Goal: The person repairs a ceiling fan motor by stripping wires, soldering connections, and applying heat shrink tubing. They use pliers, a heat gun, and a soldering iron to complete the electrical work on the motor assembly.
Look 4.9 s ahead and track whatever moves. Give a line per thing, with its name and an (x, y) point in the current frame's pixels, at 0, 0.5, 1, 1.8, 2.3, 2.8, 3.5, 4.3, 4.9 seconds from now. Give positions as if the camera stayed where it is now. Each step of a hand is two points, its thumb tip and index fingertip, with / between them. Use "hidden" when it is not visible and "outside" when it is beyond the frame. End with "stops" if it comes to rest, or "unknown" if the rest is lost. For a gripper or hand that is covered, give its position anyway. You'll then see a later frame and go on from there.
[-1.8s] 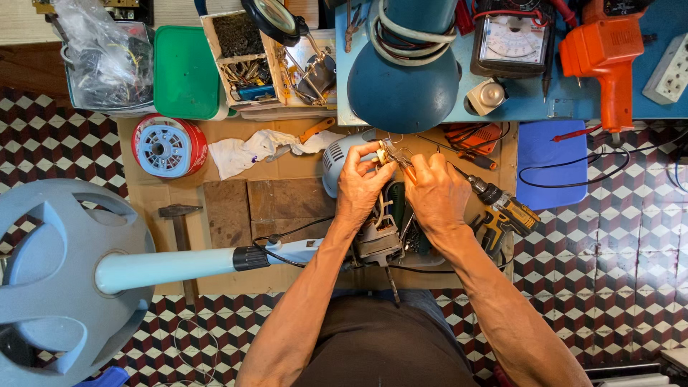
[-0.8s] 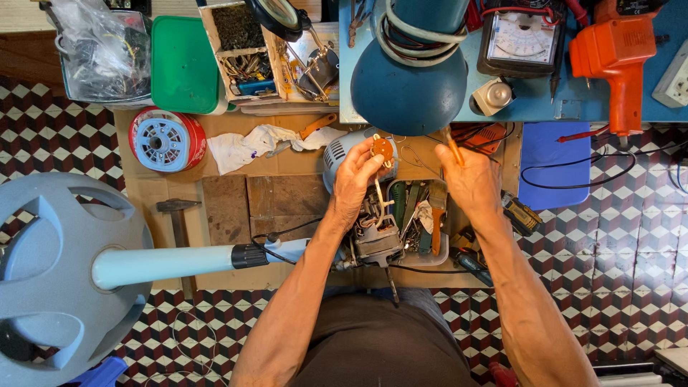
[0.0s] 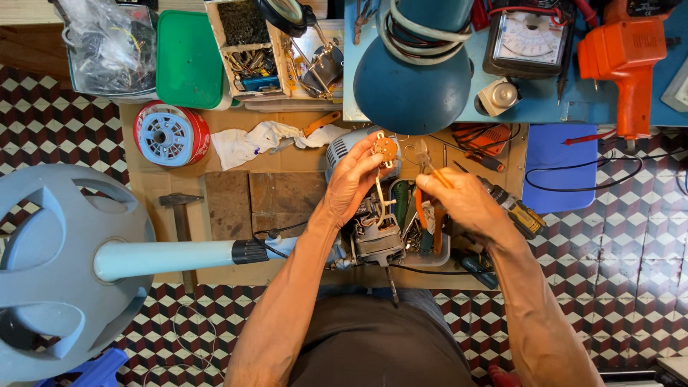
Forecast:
orange-handled pliers: (435, 177) (408, 182) (406, 182) (410, 179) (409, 180) (427, 167) (419, 152) (422, 153) (424, 154)
left hand: (375, 156)/(380, 135) (378, 160)/(385, 141) (377, 159)/(384, 141) (382, 159)/(388, 142) (385, 157)/(388, 140) (391, 161)/(386, 140) stops
right hand: (423, 180)/(427, 191) (399, 185)/(388, 195) (394, 183)/(400, 200) (399, 181)/(392, 193) (398, 179)/(405, 190) (410, 169)/(409, 173) (403, 152)/(400, 160) stops

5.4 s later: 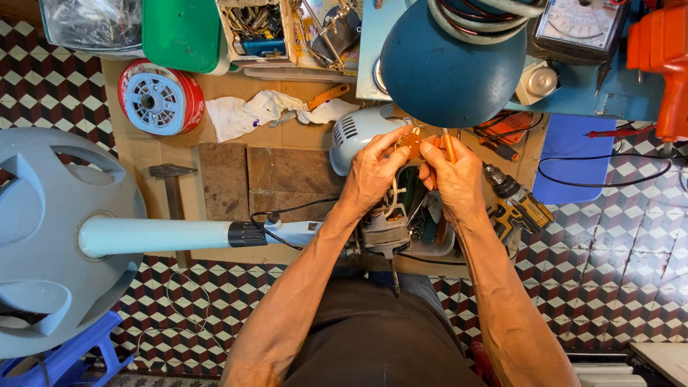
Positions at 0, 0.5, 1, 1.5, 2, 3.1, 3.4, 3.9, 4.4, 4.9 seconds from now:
orange-handled pliers: (448, 146) (448, 148) (455, 173) (494, 134) (491, 139) (432, 166) (429, 165) (431, 165) (434, 163) (437, 161)
left hand: (405, 151)/(407, 128) (395, 142)/(406, 125) (390, 146)/(399, 128) (386, 141)/(400, 126) (388, 146)/(401, 129) (402, 155)/(401, 125) stops
right hand: (425, 144)/(422, 145) (423, 143)/(422, 145) (437, 167)/(447, 170) (482, 126)/(477, 133) (475, 139)/(476, 147) (419, 167)/(446, 156) (416, 164)/(442, 154) (413, 162)/(440, 161) (418, 163)/(442, 156) (424, 164)/(447, 154)

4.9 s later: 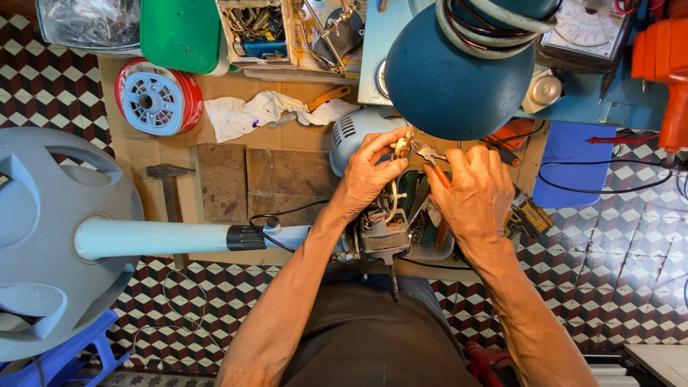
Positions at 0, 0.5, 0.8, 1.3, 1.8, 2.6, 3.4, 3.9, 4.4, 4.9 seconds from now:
right hand: (426, 169)/(450, 160) (434, 166)/(453, 163) (433, 168)/(453, 163) (435, 169)/(453, 168) (438, 170)/(454, 170) (448, 168)/(458, 154) (447, 169)/(447, 149) (440, 170)/(446, 149) (439, 170)/(447, 150) (441, 165)/(451, 160)

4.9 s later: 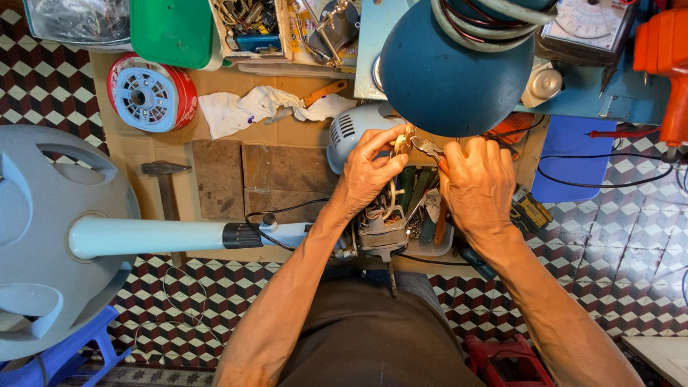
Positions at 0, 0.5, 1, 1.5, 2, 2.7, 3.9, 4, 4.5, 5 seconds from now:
orange-handled pliers: (442, 159) (442, 165) (430, 167) (432, 170) (449, 158) (436, 213) (429, 216) stops
orange soldering gun: (667, 54) (667, 54) (667, 54) (667, 54) (667, 54) (667, 54) (501, 203) (500, 201) (497, 196) (493, 198)
right hand: (441, 160)/(451, 155) (427, 164)/(437, 158) (426, 171)/(437, 177) (418, 169)/(415, 190) (457, 159)/(461, 143) (467, 194)/(478, 192) (449, 212)/(455, 208) (447, 210)/(454, 207) (445, 209)/(457, 201) (441, 214)/(459, 194)

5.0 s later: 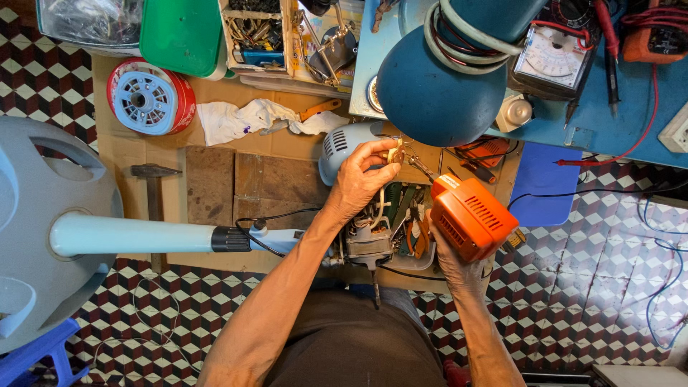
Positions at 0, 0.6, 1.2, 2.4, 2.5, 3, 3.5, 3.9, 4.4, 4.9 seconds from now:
small round brown wired switch board: (394, 154) (392, 154) (369, 152) (383, 152) stops
orange soldering gun: (472, 217) (444, 214) (464, 155) (467, 205) (467, 204) (465, 203) (467, 207) (461, 203) (459, 211) (458, 209)
left hand: (396, 167)/(395, 144) (392, 167)/(384, 145) (374, 158)/(363, 144) (386, 166)/(380, 140) stops
right hand: (426, 228)/(443, 209) (422, 223)/(427, 211) (409, 153)/(412, 158) (416, 210)/(422, 206) (415, 208)/(420, 207) (413, 208)/(418, 206) (417, 212)/(420, 208) (415, 211)/(424, 206) (419, 220)/(434, 206) (413, 226)/(422, 208)

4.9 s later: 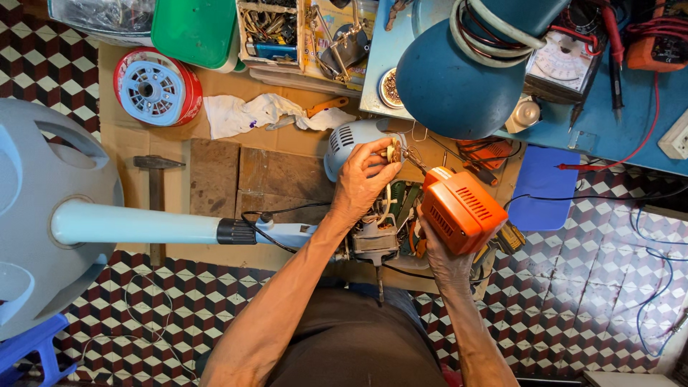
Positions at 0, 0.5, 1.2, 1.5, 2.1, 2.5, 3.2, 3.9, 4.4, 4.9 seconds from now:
orange soldering gun: (462, 211) (461, 212) (460, 212) (464, 217) (460, 213) (470, 208) (474, 211) (489, 222) (483, 211) (479, 207)
left hand: (398, 167)/(391, 140) (398, 166)/(390, 141) (398, 167)/(389, 140) (395, 165)/(389, 141) (395, 163)/(389, 140) (402, 167)/(393, 144) (402, 169)/(392, 144) (392, 162)/(384, 139) (380, 148)/(391, 138) (395, 163)/(394, 139)
right hand: (418, 226)/(429, 207) (418, 227)/(438, 207) (420, 233)/(433, 212) (419, 236)/(425, 222) (419, 231)/(416, 221) (423, 209)/(428, 207) (427, 212)/(432, 209) (442, 226)/(448, 218) (433, 214)/(437, 210) (432, 212)/(434, 209)

